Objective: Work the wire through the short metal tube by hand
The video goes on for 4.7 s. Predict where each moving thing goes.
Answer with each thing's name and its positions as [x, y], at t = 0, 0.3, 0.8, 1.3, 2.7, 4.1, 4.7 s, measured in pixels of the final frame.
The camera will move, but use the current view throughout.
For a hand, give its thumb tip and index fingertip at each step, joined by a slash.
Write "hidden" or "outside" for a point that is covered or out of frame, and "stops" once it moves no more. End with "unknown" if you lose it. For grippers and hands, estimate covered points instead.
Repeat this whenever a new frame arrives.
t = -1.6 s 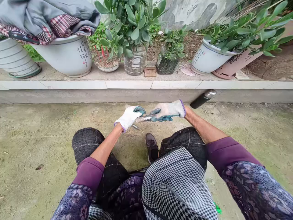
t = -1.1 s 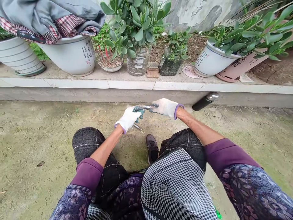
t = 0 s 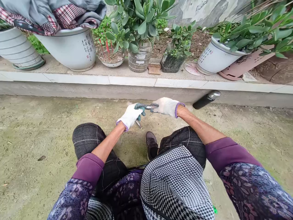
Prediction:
short wire-wrapped tube: [152, 107] [151, 101] [153, 104] [152, 109] [148, 108] [142, 101] [142, 106]
left hand: [144, 111]/[146, 110] [146, 112]/[148, 111] [144, 112]/[145, 111] [146, 114]/[148, 114] [144, 110]/[143, 110] [140, 100]/[136, 104] [140, 105]/[141, 106]

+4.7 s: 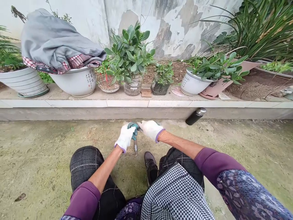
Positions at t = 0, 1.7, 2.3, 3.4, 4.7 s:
short wire-wrapped tube: [139, 126] hidden [143, 127] [143, 123] [145, 131]
left hand: [136, 126]/[137, 127] [138, 136]/[138, 136] [139, 137]/[141, 135] [138, 133]/[139, 132] [138, 134]/[140, 133]

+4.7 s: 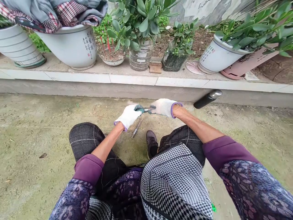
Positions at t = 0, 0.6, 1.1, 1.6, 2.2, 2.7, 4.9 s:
short wire-wrapped tube: [150, 109] [149, 102] [150, 112] [150, 111] [150, 103] [151, 115] [150, 110]
right hand: [148, 113]/[152, 112] [149, 104]/[152, 106] [148, 115]/[149, 117] [152, 116]/[156, 115] [147, 106]/[150, 108] [154, 118]/[157, 117] [152, 114]/[154, 113]

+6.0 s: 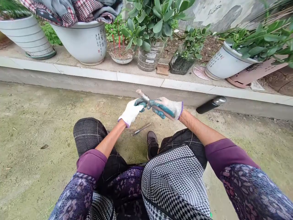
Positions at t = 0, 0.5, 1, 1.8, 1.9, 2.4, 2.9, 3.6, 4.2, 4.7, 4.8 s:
short wire-wrapped tube: [155, 106] [134, 106] [116, 97] [116, 101] [120, 100] [128, 113] [118, 103] [122, 99] [126, 107] [123, 99] [122, 97]
thin metal wire: hidden hidden [132, 97] [131, 98] [132, 99] [136, 107] [130, 107] [130, 103] stops
left hand: [146, 105]/[146, 104] [136, 95]/[138, 98] [128, 99]/[128, 97] [127, 104]/[127, 101] [128, 107]/[126, 106] [127, 118]/[126, 118] [119, 105]/[117, 106] [126, 101]/[123, 100] [125, 108]/[126, 108] [126, 101]/[124, 99] [124, 99]/[121, 98]
right hand: [148, 102]/[149, 108] [148, 100]/[145, 99] [134, 104]/[133, 105] [137, 104]/[135, 106] [138, 106]/[136, 109] [136, 103]/[136, 104] [131, 115]/[133, 117] [134, 111]/[134, 112] [138, 100]/[137, 101] [133, 106]/[133, 108] [130, 110]/[131, 112]

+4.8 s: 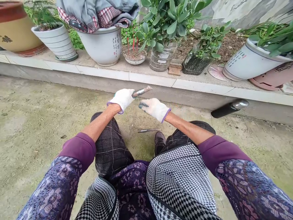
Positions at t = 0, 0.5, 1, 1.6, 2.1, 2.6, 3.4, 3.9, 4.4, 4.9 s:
short wire-wrapped tube: [133, 95] [137, 106] [134, 97] [136, 103] [133, 101] [136, 105] [137, 107] [139, 102] [137, 96] [133, 93]
left hand: [135, 96]/[132, 96] [138, 109]/[137, 109] [136, 99]/[134, 100] [139, 105]/[137, 105] [132, 101]/[131, 102] [139, 107]/[136, 108] [135, 107]/[135, 109] [140, 106]/[139, 107] [141, 100]/[139, 100] [134, 94]/[133, 95]
right hand: [140, 107]/[141, 109] [148, 98]/[147, 100] [142, 106]/[144, 110] [145, 99]/[144, 101] [142, 108]/[142, 111] [144, 100]/[144, 101] [146, 103]/[144, 104] [147, 100]/[145, 100] [143, 96]/[145, 98] [142, 101]/[142, 103]

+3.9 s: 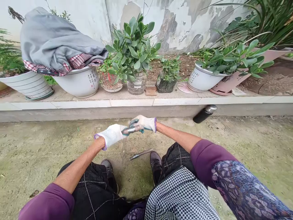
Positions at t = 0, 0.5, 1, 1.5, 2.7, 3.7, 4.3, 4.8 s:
short wire-wrapped tube: [125, 131] [121, 126] [117, 122] [122, 132] [118, 125] [111, 127] [117, 120] [123, 128]
left hand: [126, 135]/[125, 136] [126, 129]/[124, 129] [118, 123]/[118, 123] [122, 134]/[123, 132] [120, 126]/[119, 127] [112, 127]/[112, 128] [122, 124]/[122, 123] [122, 129]/[123, 130]
right hand: [132, 129]/[130, 128] [127, 124]/[130, 126] [127, 131]/[127, 132] [131, 124]/[131, 126] [128, 128]/[127, 129] [122, 136]/[124, 138] [128, 126]/[127, 128] [132, 116]/[131, 117]

